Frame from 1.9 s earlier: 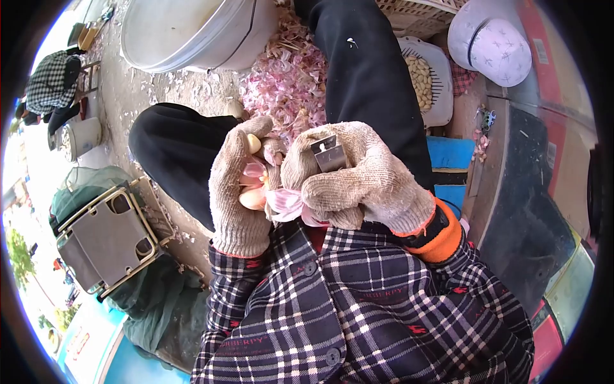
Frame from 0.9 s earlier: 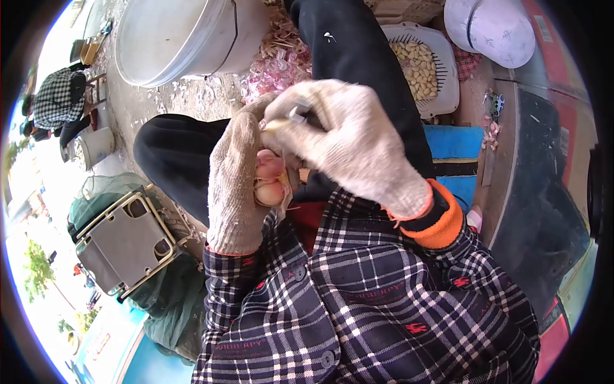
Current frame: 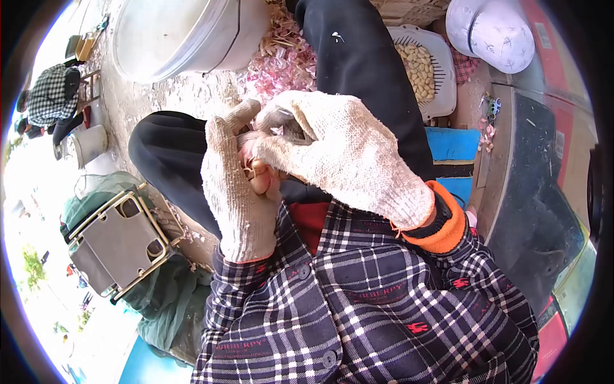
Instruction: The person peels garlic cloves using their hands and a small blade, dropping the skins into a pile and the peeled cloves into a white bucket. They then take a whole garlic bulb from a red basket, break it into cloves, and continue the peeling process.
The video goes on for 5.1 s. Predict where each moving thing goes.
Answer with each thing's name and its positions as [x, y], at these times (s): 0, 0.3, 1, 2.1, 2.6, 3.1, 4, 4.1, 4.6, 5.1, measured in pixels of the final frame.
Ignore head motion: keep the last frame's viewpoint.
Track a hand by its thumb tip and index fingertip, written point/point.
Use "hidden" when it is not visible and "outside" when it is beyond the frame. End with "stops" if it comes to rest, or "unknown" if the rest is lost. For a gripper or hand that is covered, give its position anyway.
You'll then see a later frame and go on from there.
small metal peeling blade: [296, 134] [286, 133] [305, 130] [288, 167] [295, 183] [291, 158] [287, 164] [285, 167] [293, 173] [294, 160]
partial pink garlic bulb: [259, 168] [266, 171] [258, 178] [260, 189] [263, 202] [267, 195] [258, 194] [258, 197] [269, 208] [286, 204]
garlic clove: hidden hidden [261, 145] [271, 162] [278, 184] [278, 153] [270, 160] [270, 164] [277, 182] [279, 156]
left hand: [212, 119]/[255, 106] [234, 126]/[258, 114] [235, 131]/[269, 129] [250, 141]/[268, 146] [273, 160]/[284, 169] [264, 148]/[280, 140] [253, 148]/[265, 142] [255, 148]/[265, 142] [261, 162]/[276, 155] [280, 163]/[277, 133]
right hand: [267, 144]/[278, 130] [266, 145]/[272, 135] [298, 151]/[301, 118] [293, 186]/[296, 160] [296, 192]/[298, 174] [288, 170]/[296, 173] [289, 178]/[292, 149] [288, 183]/[291, 157] [285, 188]/[294, 192] [296, 178]/[294, 161]

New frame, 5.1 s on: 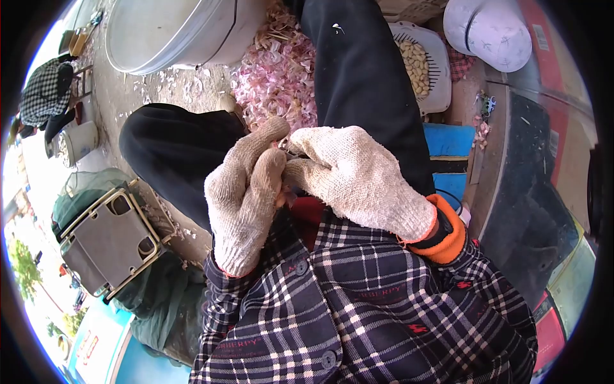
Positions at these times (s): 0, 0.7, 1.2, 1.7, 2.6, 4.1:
small metal peeling blade: [291, 152] [287, 186] [291, 160] [287, 167] [314, 110] [285, 126]
partial pink garlic bulb: [282, 197] [238, 196] [254, 202] [263, 204] [252, 196] [272, 168]
garlic clove: [274, 147] [239, 146] [256, 154] [268, 168] [254, 144] hidden
left hand: [276, 154]/[273, 124] [220, 141]/[255, 130] [236, 150]/[261, 134] [256, 159]/[269, 145] [236, 144]/[263, 127] [237, 122]/[255, 115]
right hand: [292, 170]/[290, 153] [286, 193]/[272, 187] [294, 173]/[300, 150] [285, 181]/[293, 160] [302, 134]/[308, 112] [278, 144]/[290, 135]

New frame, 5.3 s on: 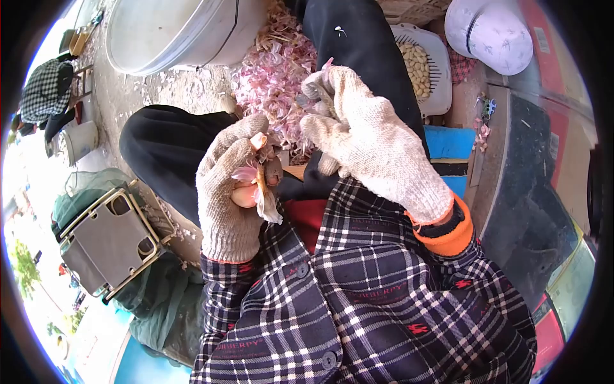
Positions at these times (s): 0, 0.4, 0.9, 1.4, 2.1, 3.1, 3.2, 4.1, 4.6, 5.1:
small metal peeling blade: [313, 103] [284, 148] [286, 159] [300, 135] [286, 154] [292, 160] [291, 163] [300, 150] [304, 148] [301, 165]
partial pink garlic bulb: [253, 189] [254, 191] [254, 199] [278, 189] [259, 194] [253, 195] [256, 198] [275, 204] [268, 210] [284, 210]
garlic clove: [259, 141] [263, 150] [268, 157] [282, 139] [272, 146] [268, 152] [272, 155] [282, 154] [275, 158] [282, 166]
left hand: [235, 145]/[259, 122] [236, 152]/[258, 128] [246, 158]/[259, 136] [271, 144]/[267, 116] [260, 142]/[270, 133] [242, 151]/[265, 138] [246, 153]/[265, 140] [277, 153]/[281, 133] [274, 164]/[276, 135] [279, 175]/[276, 139]
right hand: [305, 123]/[314, 89] [291, 163]/[291, 145] [288, 167]/[304, 170] [294, 146]/[300, 147] [290, 165]/[291, 146] [297, 179]/[297, 150] [297, 180]/[296, 150] [301, 158]/[307, 147] [309, 158]/[315, 142] [304, 178]/[310, 157]

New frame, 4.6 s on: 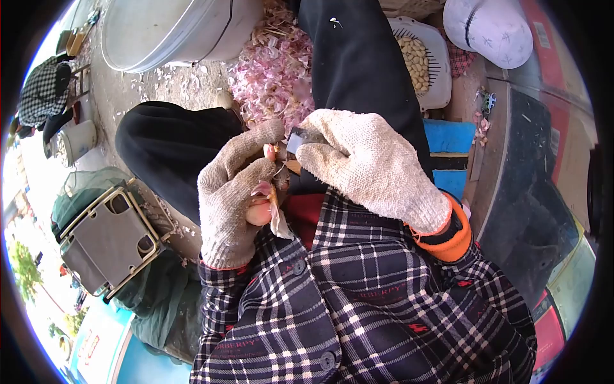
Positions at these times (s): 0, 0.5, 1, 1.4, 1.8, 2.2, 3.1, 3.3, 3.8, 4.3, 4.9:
small metal peeling blade: [299, 140] [296, 158] [301, 182] [293, 165] [288, 180] [302, 127] [284, 134] [280, 141] [307, 104] [397, 55] [302, 147]
partial pink garlic bulb: [263, 205] [279, 205] [261, 228] [263, 214] [249, 207] [243, 201] [259, 210] [265, 211] [248, 212] [288, 177] [288, 170]
garlic clove: [270, 152] [277, 160] [282, 186] [276, 159] [268, 165] [251, 157] [262, 159] [261, 163] [254, 155] hidden hidden
left hand: [268, 157]/[270, 128] [274, 169]/[270, 132] [283, 194]/[288, 158] [271, 168]/[279, 139] [251, 153]/[268, 144] [231, 149]/[259, 137] [260, 161]/[272, 149] [270, 166]/[269, 148] [247, 166]/[255, 138] [291, 117]/[294, 91] [262, 112]/[269, 91]
right hand: [304, 151]/[310, 134] [299, 172]/[306, 150] [308, 194]/[305, 173] [299, 174]/[301, 167] [295, 183]/[294, 168] [297, 154]/[305, 118] [268, 149]/[282, 129] [263, 151]/[277, 143] [293, 127]/[297, 115] [373, 79]/[363, 70] [296, 162]/[304, 131]

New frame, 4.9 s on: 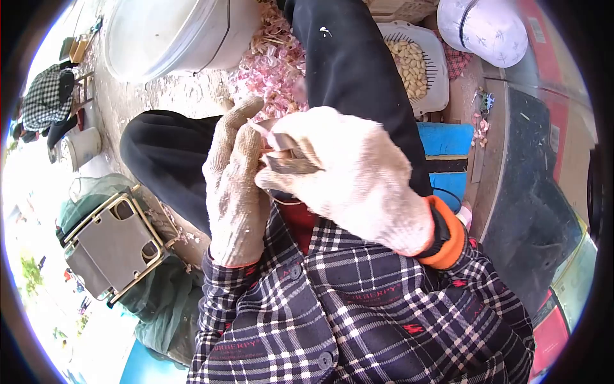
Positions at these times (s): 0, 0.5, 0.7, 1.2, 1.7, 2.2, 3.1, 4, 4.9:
small metal peeling blade: [286, 154] [283, 164] [299, 130] [297, 120] [285, 145] [298, 110] [261, 136] [263, 160] [267, 165]
partial pink garlic bulb: [273, 175] [274, 171] [274, 169] [267, 184] [261, 185] [255, 180] [247, 180] [237, 191] [250, 192]
garlic clove: hidden hidden hidden [269, 154] [268, 149] [265, 137] [245, 143] [238, 163] [250, 165]
left hand: [248, 122]/[256, 101] [258, 136]/[274, 129] [248, 131]/[255, 118] [250, 141]/[277, 132] [251, 142]/[260, 130] [238, 145]/[246, 121] [229, 142]/[245, 131] [214, 151]/[237, 140] [235, 151]/[248, 137]
right hand: [281, 168]/[287, 139] [279, 170]/[280, 158] [277, 137]/[280, 143] [272, 134]/[276, 136] [268, 157]/[284, 160] [279, 126]/[269, 143] [255, 154]/[261, 138] [263, 176]/[267, 155] [263, 179]/[266, 174]

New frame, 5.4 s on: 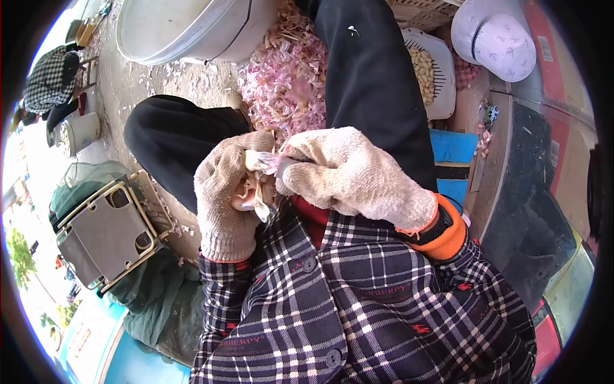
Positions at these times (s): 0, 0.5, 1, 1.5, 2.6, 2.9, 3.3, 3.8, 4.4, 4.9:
small metal peeling blade: [286, 165] [286, 133] [309, 134] [316, 116] [395, 71] [421, 81] [325, 126] [311, 140] [310, 109] [302, 113]
partial pink garlic bulb: [251, 195] [257, 192] [262, 202] [264, 196] [287, 145] [284, 130] [284, 126] [274, 144] [261, 172] [257, 164]
garlic clove: [255, 159] [261, 159] [271, 174] [275, 154] [362, 73] hidden hidden hidden hidden hidden
left hand: [233, 150]/[257, 137] [238, 150]/[257, 141] [249, 155]/[265, 147] [271, 156]/[275, 128] [254, 115]/[281, 101] [270, 124]/[262, 91] [269, 121]/[275, 93] [249, 126]/[253, 106] [252, 132]/[271, 114] [278, 152]/[270, 125]
right hand: [281, 169]/[286, 179] [271, 161]/[273, 139] [280, 161]/[286, 163] [287, 142]/[290, 146] [364, 75]/[355, 76] [399, 95]/[387, 99] [287, 137]/[298, 127] [272, 161]/[292, 142] [287, 133]/[279, 131] [282, 142]/[282, 131]

